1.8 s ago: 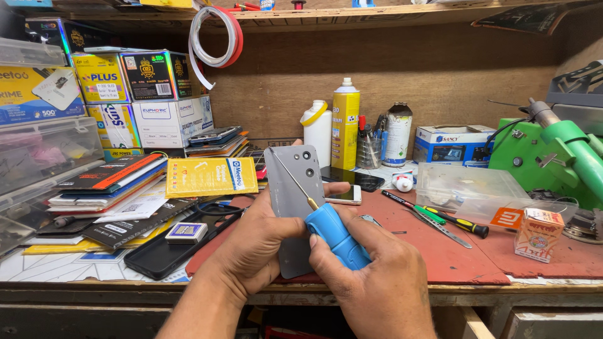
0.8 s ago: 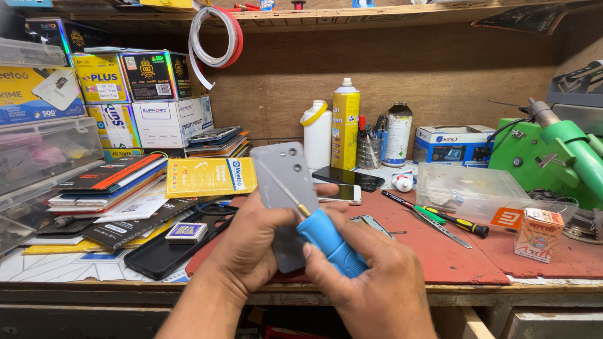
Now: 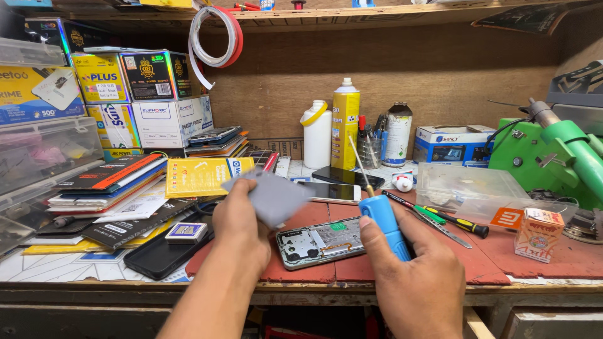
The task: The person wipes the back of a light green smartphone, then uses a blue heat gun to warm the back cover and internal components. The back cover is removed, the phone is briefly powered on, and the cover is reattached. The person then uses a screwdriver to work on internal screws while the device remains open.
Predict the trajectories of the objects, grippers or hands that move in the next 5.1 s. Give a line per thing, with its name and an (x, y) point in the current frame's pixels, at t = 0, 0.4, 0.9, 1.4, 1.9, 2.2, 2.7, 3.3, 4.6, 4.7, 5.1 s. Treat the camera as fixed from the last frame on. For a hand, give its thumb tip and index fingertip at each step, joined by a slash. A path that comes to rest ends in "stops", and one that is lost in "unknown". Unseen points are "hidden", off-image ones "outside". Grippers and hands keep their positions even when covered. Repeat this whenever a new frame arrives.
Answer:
blue rotary tool with metal tip: (384, 228) (374, 235) (348, 260) (335, 262) (330, 260) (330, 260) (341, 257) (335, 260) (346, 258) (342, 258) (337, 258)
light green back cover with gray inside: (270, 196) (281, 186) stops
left hand: (247, 179)/(255, 178) (275, 180)/(282, 199) (276, 183)/(287, 187) (268, 193)/(273, 196) (262, 193)/(265, 196) (260, 193)/(264, 197) (281, 190)/(285, 194) (265, 191)/(269, 197) (278, 195)/(284, 197) (276, 197)/(280, 197) (267, 193)/(269, 196)
right hand: (364, 217)/(388, 202) (350, 231)/(378, 205) (332, 269)/(350, 226) (325, 275)/(337, 231) (319, 275)/(332, 230) (320, 274)/(333, 231) (327, 268)/(347, 232) (322, 274)/(338, 237) (331, 271)/(350, 228) (327, 270)/(347, 232) (324, 272)/(341, 234)

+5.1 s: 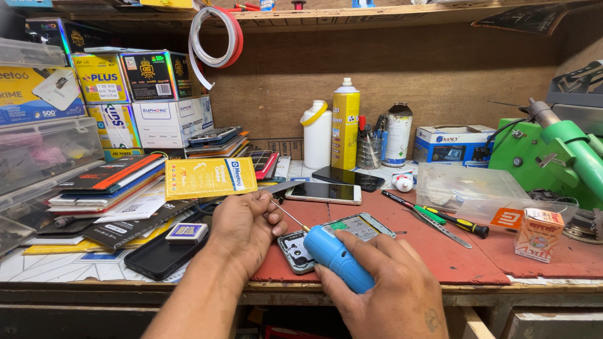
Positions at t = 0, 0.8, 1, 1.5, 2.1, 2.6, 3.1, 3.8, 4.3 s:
blue rotary tool with metal tip: (337, 258) (348, 258) (350, 255) (342, 256) (333, 259) (376, 247) (380, 245) (410, 235) (411, 236)
left hand: (267, 193)/(269, 196) (250, 190)/(254, 190) (271, 191)/(280, 189) (273, 192)/(278, 191) (262, 203)/(259, 192) (240, 184)/(248, 190) (223, 185)/(229, 185) (326, 209)/(318, 216) (362, 255)/(335, 216)
right hand: (324, 272)/(341, 234) (330, 270)/(353, 231) (333, 267)/(355, 228) (326, 269)/(348, 229) (319, 274)/(336, 234) (352, 247)/(383, 219) (358, 248)/(387, 223) (391, 229)/(418, 219) (396, 223)/(417, 225)

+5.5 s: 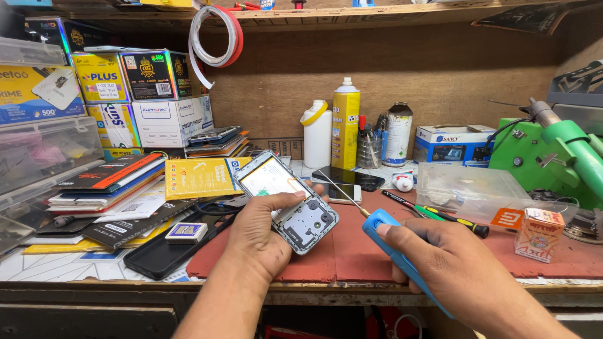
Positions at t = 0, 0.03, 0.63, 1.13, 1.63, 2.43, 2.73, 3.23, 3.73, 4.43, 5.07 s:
blue rotary tool with metal tip: (398, 252) (398, 252) (396, 255) (404, 264) stops
smartphone body: (285, 201) (285, 201) (281, 202) (270, 198) (274, 199) (278, 202) stops
left hand: (299, 199)/(305, 182) (299, 199)/(306, 182) (294, 199)/(292, 177) (288, 197)/(290, 178) (291, 198)/(283, 168) (285, 191)/(287, 167) (272, 180)/(287, 173) (263, 177)/(288, 167) stops
right hand: (385, 229)/(400, 265) (385, 230)/(401, 265) (375, 229)/(398, 266) (387, 244)/(412, 279) (385, 244)/(411, 279) (386, 243)/(412, 281) (385, 244)/(413, 283) (384, 244)/(410, 283) (386, 243)/(412, 283) (386, 245)/(413, 285) (386, 244)/(408, 280)

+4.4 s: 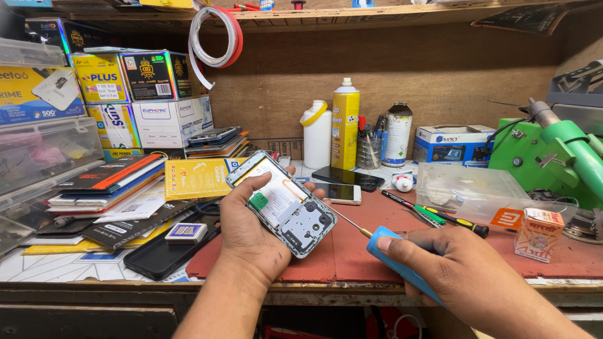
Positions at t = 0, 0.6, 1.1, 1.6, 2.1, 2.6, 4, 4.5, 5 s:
smartphone body: (281, 203) (281, 203) (281, 203) hidden hidden hidden (282, 204) (296, 215) (315, 232)

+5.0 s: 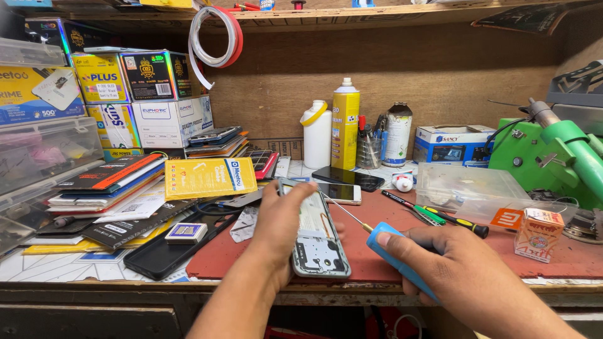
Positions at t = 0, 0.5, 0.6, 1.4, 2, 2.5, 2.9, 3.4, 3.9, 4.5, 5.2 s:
blue rotary tool with metal tip: (399, 259) (416, 230) (421, 229) (418, 230) (415, 230) (414, 230) (412, 230) (414, 217) (447, 231) stops
light green back cover with gray inside: (247, 198) (247, 198) (247, 198) (286, 143) (329, 231) (325, 240) (326, 240) (329, 240) (326, 243) (318, 245) (318, 246)
smartphone body: (315, 233) (324, 236) (332, 244) (321, 245) (321, 245) (325, 245) (326, 245) (331, 244) (327, 245) (319, 247) (320, 248)
left hand: (312, 181)/(296, 184) (324, 191)/(321, 193) (331, 202)/(318, 193) (271, 160)/(267, 157) (314, 228)/(302, 218) (350, 278)/(311, 248) (348, 284)/(322, 267) (355, 265)/(323, 223) (357, 281)/(304, 234) (290, 277)/(288, 271) (263, 237)/(269, 232)
right hand: (384, 240)/(407, 276) (405, 189)/(400, 227) (414, 188)/(403, 220) (415, 191)/(403, 221) (410, 189)/(402, 227) (407, 190)/(405, 235) (399, 193)/(403, 236) (394, 217)/(411, 205) (362, 211)/(362, 193) (325, 227)/(324, 218) (325, 227)/(319, 211)

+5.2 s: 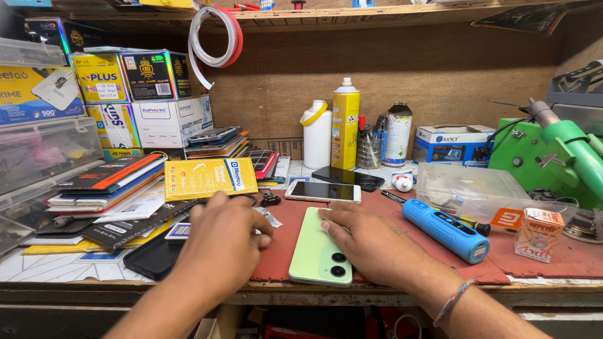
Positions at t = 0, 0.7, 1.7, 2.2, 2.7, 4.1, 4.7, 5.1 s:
light green back cover with gray inside: (320, 245) (321, 244) (320, 247) (324, 227) (330, 184) (299, 201) (293, 220) (303, 223)
smartphone body: (320, 247) (321, 246) (320, 249) (324, 227) (330, 185) (299, 201) (293, 220) (303, 223)
left hand: (264, 236)/(270, 230) (160, 145)/(166, 206) (315, 215)/(302, 214) (322, 168)/(321, 171) (307, 124)/(316, 134) (285, 164)/(277, 165) (272, 191)/(277, 193) (302, 201)/(296, 195)
right hand: (326, 226)/(320, 210) (326, 225)/(322, 211) (313, 246)/(311, 204) (324, 205)/(337, 154) (346, 145)/(333, 145) (325, 189)/(320, 187) (342, 203)/(334, 200) (343, 204)/(334, 200)

